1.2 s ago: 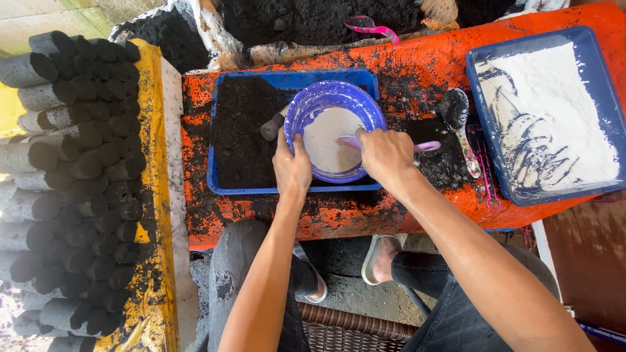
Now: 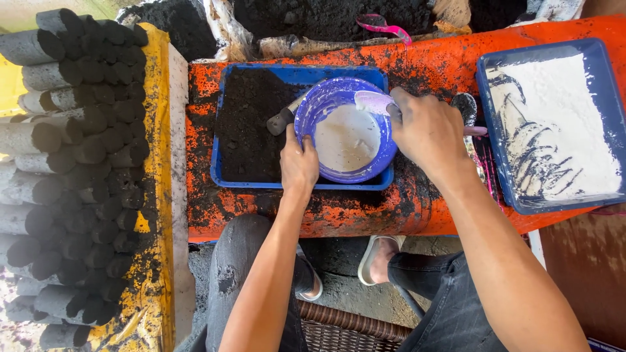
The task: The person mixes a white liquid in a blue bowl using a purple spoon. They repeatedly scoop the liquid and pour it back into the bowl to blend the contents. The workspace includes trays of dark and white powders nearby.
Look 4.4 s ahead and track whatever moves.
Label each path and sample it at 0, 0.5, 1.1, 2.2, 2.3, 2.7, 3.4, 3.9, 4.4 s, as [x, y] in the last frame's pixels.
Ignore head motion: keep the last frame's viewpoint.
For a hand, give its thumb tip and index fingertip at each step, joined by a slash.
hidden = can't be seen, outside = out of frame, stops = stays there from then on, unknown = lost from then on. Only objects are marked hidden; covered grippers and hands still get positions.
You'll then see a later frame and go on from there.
purple plastic spoon: [416, 115] [383, 110] [368, 132] [376, 163] [378, 165] [387, 145] [356, 137] [382, 151] [370, 128]
left hand: [307, 138]/[299, 125] [321, 136]/[307, 116] [314, 144]/[299, 120] [307, 143]/[295, 114] [309, 144]/[297, 114] [312, 139]/[299, 117] [313, 142]/[299, 118] [314, 132]/[304, 114] [303, 133]/[295, 117]
right hand: [394, 119]/[393, 111] [377, 114]/[363, 101] [365, 135]/[346, 123] [371, 167]/[360, 164] [372, 172]/[362, 166] [385, 150]/[377, 132] [342, 142]/[345, 139] [368, 158]/[361, 152] [351, 129]/[355, 121]

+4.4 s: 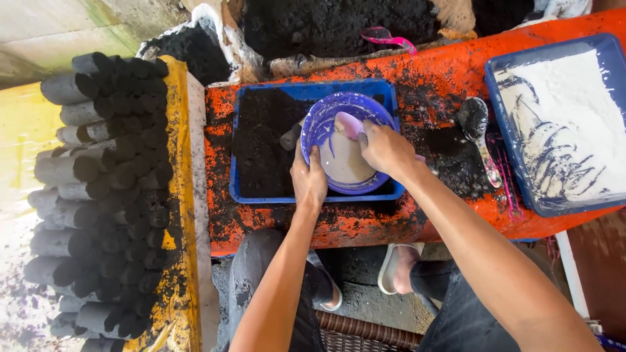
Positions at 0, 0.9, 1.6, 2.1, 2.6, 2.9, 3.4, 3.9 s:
purple plastic spoon: [378, 140] [401, 127] [371, 168] [401, 138] [366, 154] [375, 163] [405, 124] [417, 151]
left hand: [313, 150]/[305, 134] [320, 147]/[312, 132] [315, 146]/[306, 137] [319, 151]/[312, 132] [322, 152]/[318, 135] [313, 150]/[310, 133] stops
right hand: [359, 143]/[363, 134] [381, 128]/[382, 118] [362, 172]/[356, 164] [381, 135]/[384, 122] [351, 159]/[345, 145] [362, 169]/[354, 162] [391, 131]/[381, 125] [367, 149]/[399, 167]

